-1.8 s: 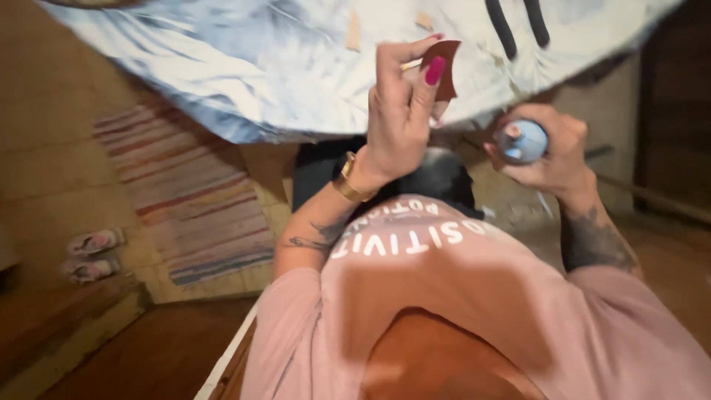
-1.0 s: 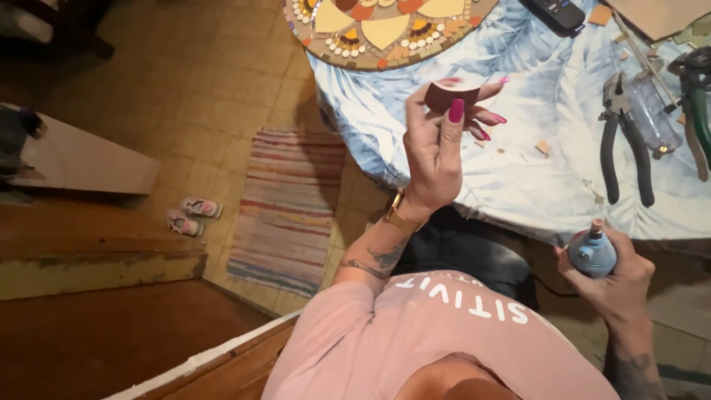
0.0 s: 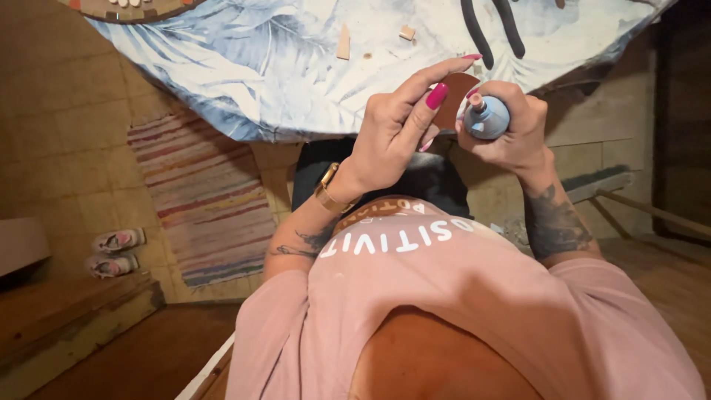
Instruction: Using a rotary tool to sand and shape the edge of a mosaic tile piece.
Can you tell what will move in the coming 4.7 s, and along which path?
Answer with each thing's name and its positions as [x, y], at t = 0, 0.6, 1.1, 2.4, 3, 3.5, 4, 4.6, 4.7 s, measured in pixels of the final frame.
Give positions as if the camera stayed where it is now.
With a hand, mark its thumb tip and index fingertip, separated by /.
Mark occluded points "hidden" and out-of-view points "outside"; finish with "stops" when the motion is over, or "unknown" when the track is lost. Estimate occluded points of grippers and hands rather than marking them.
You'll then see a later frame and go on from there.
curved brown tile piece: [453, 100] [448, 102] [449, 107] [447, 113] stops
light blue rotary tool: [485, 117] [477, 123] [477, 128] [476, 134] [478, 134] [486, 127] [475, 139] stops
left hand: [438, 96]/[466, 62] [436, 96]/[464, 69] [435, 101]/[464, 75] [435, 106]/[464, 83] [433, 110]/[463, 89] stops
right hand: [460, 123]/[477, 94] [455, 124]/[466, 102] [453, 137]/[468, 110] [452, 143]/[463, 116] [454, 145]/[463, 111] [458, 136]/[472, 102] [450, 141]/[462, 121] [449, 147]/[462, 124] [447, 147]/[458, 118]

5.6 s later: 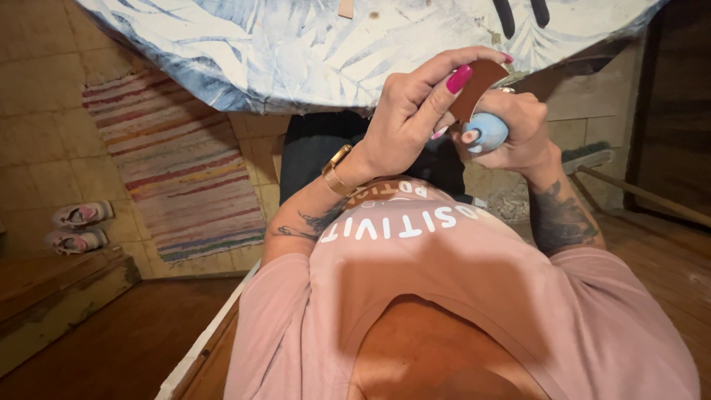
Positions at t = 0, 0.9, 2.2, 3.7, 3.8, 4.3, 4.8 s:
curved brown tile piece: [474, 88] [476, 88] [474, 88] [438, 33] [452, 35] [490, 55] [495, 73]
light blue rotary tool: [484, 132] [488, 128] [488, 124] [474, 80] [482, 82] [504, 85] [514, 91]
left hand: [464, 84]/[495, 62] [461, 83]/[495, 60] [459, 81]/[495, 60] [423, 31]/[454, 11] [434, 35]/[467, 6] [475, 48]/[510, 26] [484, 65]/[516, 48]
right hand: [458, 136]/[467, 110] [456, 132]/[470, 103] [455, 132]/[471, 101] [455, 93]/[461, 51] [464, 94]/[471, 54] [479, 99]/[491, 62] [488, 97]/[506, 65]

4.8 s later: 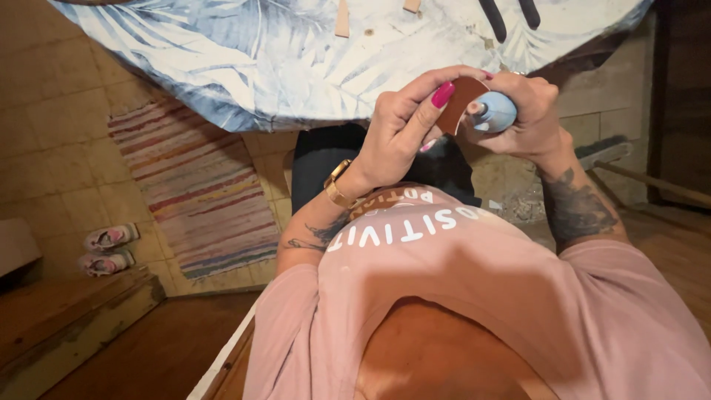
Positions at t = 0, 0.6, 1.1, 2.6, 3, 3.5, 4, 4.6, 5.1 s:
light blue rotary tool: [492, 112] [486, 121] [487, 119] [491, 124] [488, 130] stops
left hand: [446, 97]/[477, 78] [442, 100]/[472, 82] [442, 101]/[471, 83] [449, 111]/[473, 78] [444, 111]/[466, 78] [444, 111]/[466, 81] [444, 114]/[467, 81] stops
right hand: [468, 119]/[482, 88] [463, 127]/[478, 103] [462, 126]/[480, 100] [467, 137]/[472, 103] [463, 140]/[470, 108] [458, 144]/[468, 114] [462, 141]/[474, 113] [460, 147]/[466, 116] [462, 148]/[468, 112]

